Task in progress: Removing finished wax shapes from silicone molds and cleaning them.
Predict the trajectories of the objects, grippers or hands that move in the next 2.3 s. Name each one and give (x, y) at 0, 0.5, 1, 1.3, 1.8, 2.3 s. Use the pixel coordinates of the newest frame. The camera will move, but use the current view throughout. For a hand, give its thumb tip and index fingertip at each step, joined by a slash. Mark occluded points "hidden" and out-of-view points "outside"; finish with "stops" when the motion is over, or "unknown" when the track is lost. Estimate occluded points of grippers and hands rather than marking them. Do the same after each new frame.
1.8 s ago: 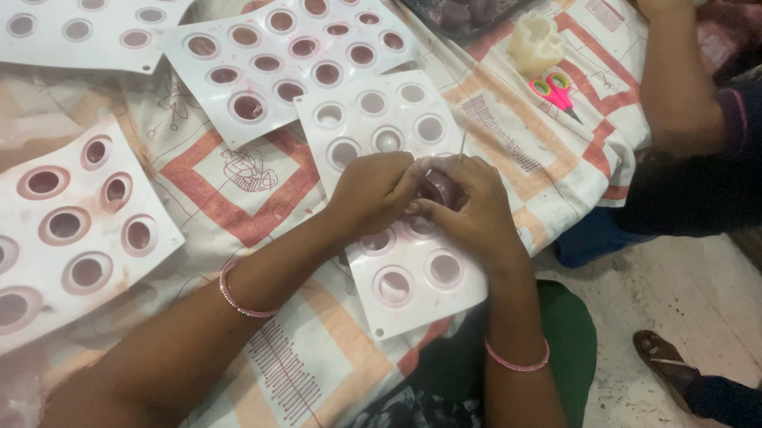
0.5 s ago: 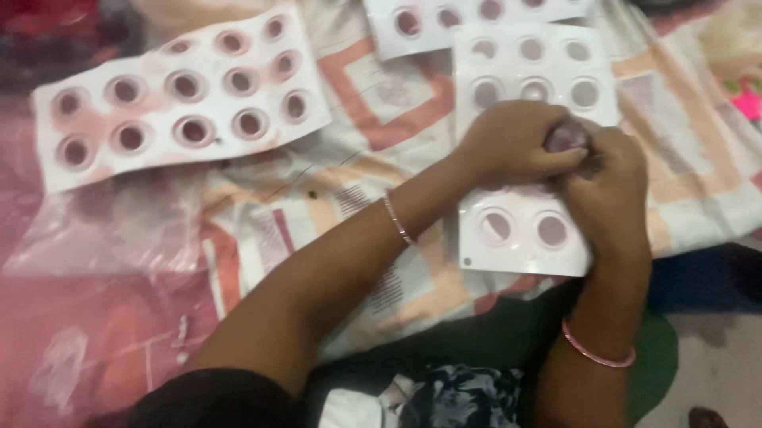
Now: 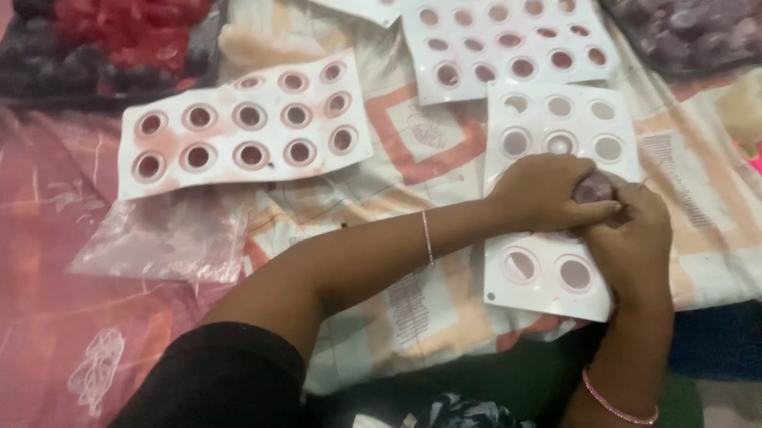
white silicone mold with mostly empty cavities: (557, 196) (555, 207) (564, 210) (578, 207) stops
round purple wax piece: (594, 190) (601, 189) (611, 199) (698, 160) (738, 46) hidden
thin wooden toothpick: hidden (663, 184) (681, 188) outside hidden hidden
left hand: (614, 212)/(584, 189) (624, 209)/(600, 188) (623, 166)/(600, 192) (629, 167)/(599, 196) (628, 179)/(593, 198) (626, 192)/(597, 202)
right hand: (580, 206)/(594, 179) (593, 221)/(614, 194) (581, 222)/(625, 185) (661, 179)/(705, 150) outside (677, 189)/(665, 180)

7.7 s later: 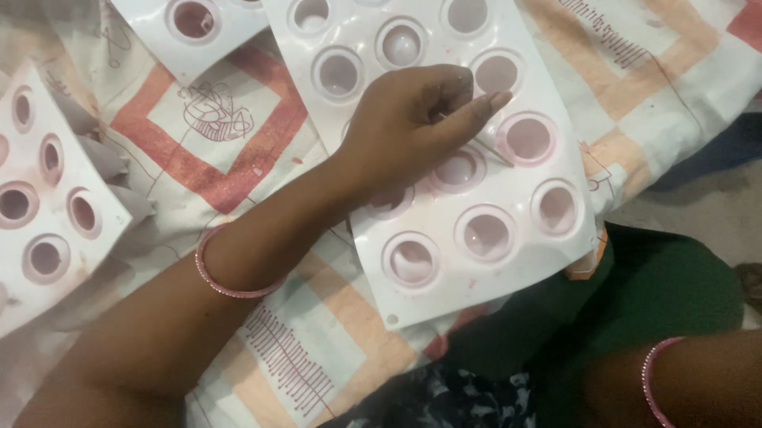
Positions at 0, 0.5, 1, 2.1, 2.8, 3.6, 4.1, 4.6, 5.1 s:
white silicone mold with mostly empty cavities: (435, 125) (435, 125) (435, 125) (435, 125) (435, 125) (429, 154) (407, 174) outside outside
thin wooden toothpick: (486, 147) (489, 151) (486, 150) (447, 101) (483, 58) (610, 71) (595, 68) (594, 65) (593, 61)
left hand: (497, 103)/(444, 128) (497, 102)/(439, 127) (495, 103)/(441, 125) (456, 60)/(438, 70) (448, 52)/(462, 72) (382, 19)/outside (407, 90)/(361, 29) outside outside

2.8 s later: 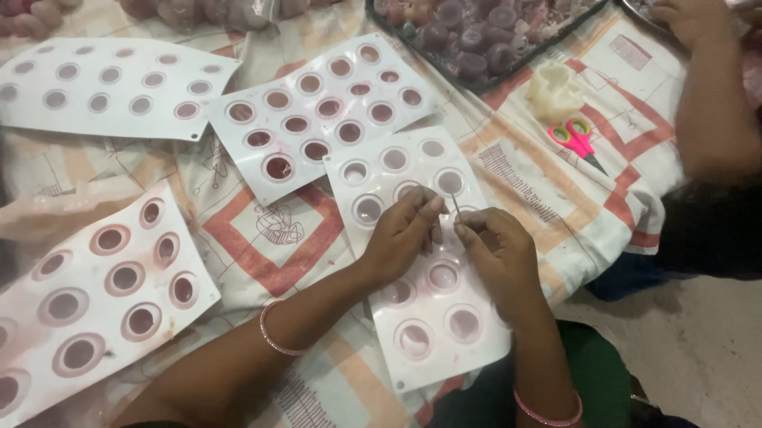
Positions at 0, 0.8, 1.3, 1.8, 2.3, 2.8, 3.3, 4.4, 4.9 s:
white silicone mold with mostly empty cavities: (419, 256) (424, 266) (416, 279) outside (97, 185) stops
white silicone mold filled with red-brown wax: (321, 109) (321, 109) (321, 109) (321, 109) (321, 109) (354, 111) (450, 115) (383, 262) (430, 239)
thin wooden toothpick: (456, 206) (539, 215) (530, 211) (530, 209) (529, 207) (544, 196) (547, 209) (512, 213) (523, 160)
left hand: (434, 201)/(443, 212) (391, 177)/(363, 149) (409, 224)/(379, 185) outside (206, 103)/(113, 52) (273, 80)/(273, 95) outside/(466, 9) (355, 260)/(309, 209) (475, 395)/(473, 348)
right hand: (458, 233)/(461, 227) (535, 226)/(525, 230) (531, 223)/(521, 227) (546, 218)/(537, 219) (538, 216)/(535, 215) (538, 213)/(534, 210) (538, 227)/(535, 225) (508, 230)/(503, 233) (525, 175)/(527, 169)

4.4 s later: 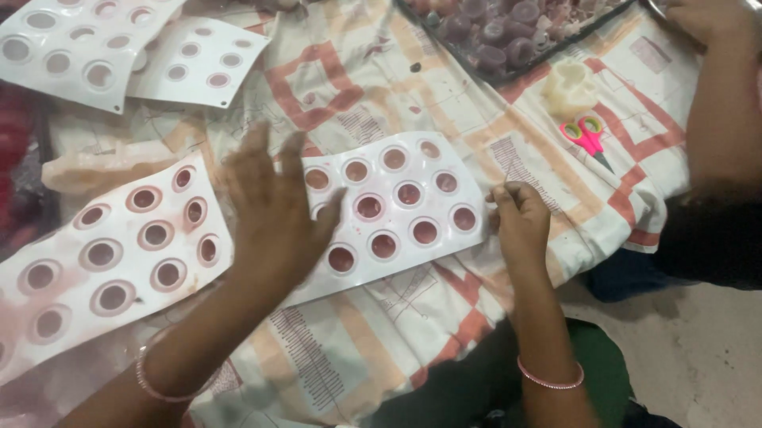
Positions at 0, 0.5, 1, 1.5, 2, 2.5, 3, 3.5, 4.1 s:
white silicone mold filled with red-brown wax: (371, 208) (426, 187) stops
thin wooden toothpick: (506, 174) (526, 120) (474, 170) (414, 227) (377, 248) (370, 206) (342, 173) (342, 180) (348, 168)
left hand: (343, 199)/(299, 140) (445, 339)/(449, 296) (439, 338)/(440, 314) (391, 347)/(392, 325) (348, 291)/(326, 254) (352, 293)/(334, 247) (355, 297)/(341, 246) (358, 297)/(345, 248) (363, 300)/(349, 254)
right hand: (500, 191)/(495, 193) (525, 136)/(529, 130) (554, 161)/(550, 161) (432, 245)/(427, 235) (395, 273)/(385, 248) (381, 218)/(379, 203) (361, 173)/(356, 168) (348, 188)/(339, 177) (352, 173)/(355, 169)

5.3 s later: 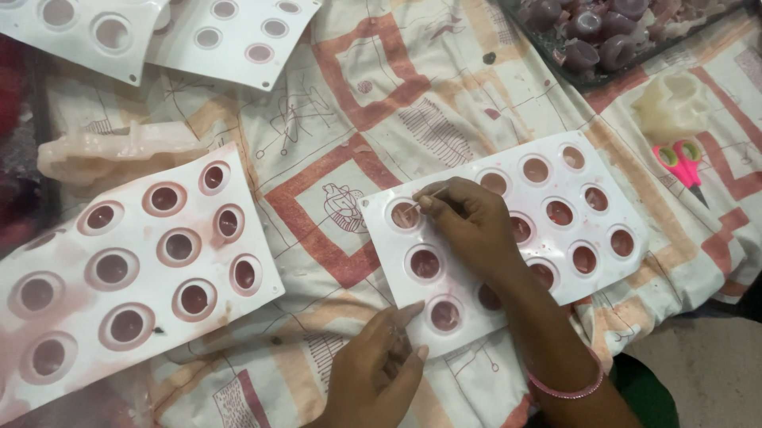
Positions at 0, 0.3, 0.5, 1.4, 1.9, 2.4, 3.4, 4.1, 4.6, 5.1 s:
white silicone mold filled with red-brown wax: (510, 229) (510, 229) (510, 229) (495, 249) (553, 242) (531, 239) (510, 240) (511, 245) stops
left hand: (419, 355)/(416, 306) (419, 354)/(414, 306) (417, 355)/(414, 306) (385, 278)/(356, 255) (612, 283)/(586, 269) (581, 255)/(553, 249) (449, 207)/(432, 220) (468, 219)/(450, 219) (462, 211)/(446, 219) (456, 201)/(438, 216)
right hand: (427, 203)/(421, 203) (422, 210)/(417, 210) (431, 197)/(428, 197) (469, 405)/(478, 382) (538, 221)/(521, 200) (551, 224)/(526, 204) (482, 210)/(470, 214) (482, 221)/(470, 213) (478, 220)/(469, 215) (477, 212)/(469, 208)

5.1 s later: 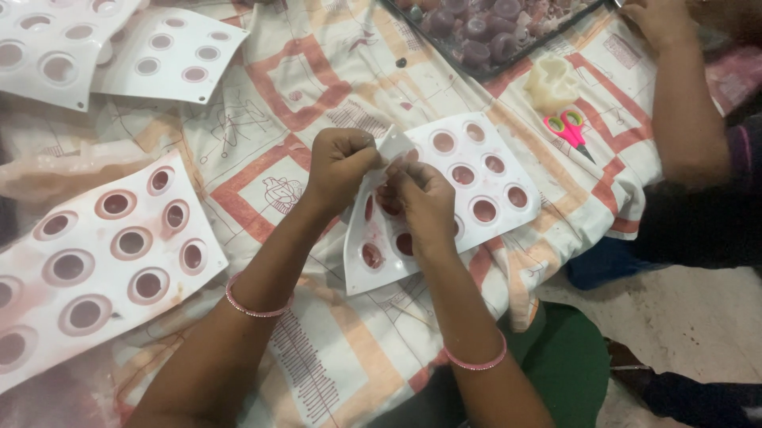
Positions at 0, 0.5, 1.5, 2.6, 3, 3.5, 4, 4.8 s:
white silicone mold filled with red-brown wax: (441, 200) (443, 198) (445, 199) (444, 182) (441, 185) (441, 185) (441, 181) (442, 176)
left hand: (376, 159)/(364, 173) (374, 150)/(370, 166) (375, 153)/(365, 170) (377, 128)/(365, 142) (343, 90)/(367, 118) (379, 129)/(371, 148) (367, 110)/(389, 123) (366, 122)/(383, 126)
right hand: (396, 167)/(392, 170) (398, 165)/(392, 166) (412, 172)/(396, 173) (436, 96)/(446, 73) (430, 106)/(432, 99) (432, 104)/(434, 105) (436, 103)/(438, 105) (438, 97)/(437, 102)

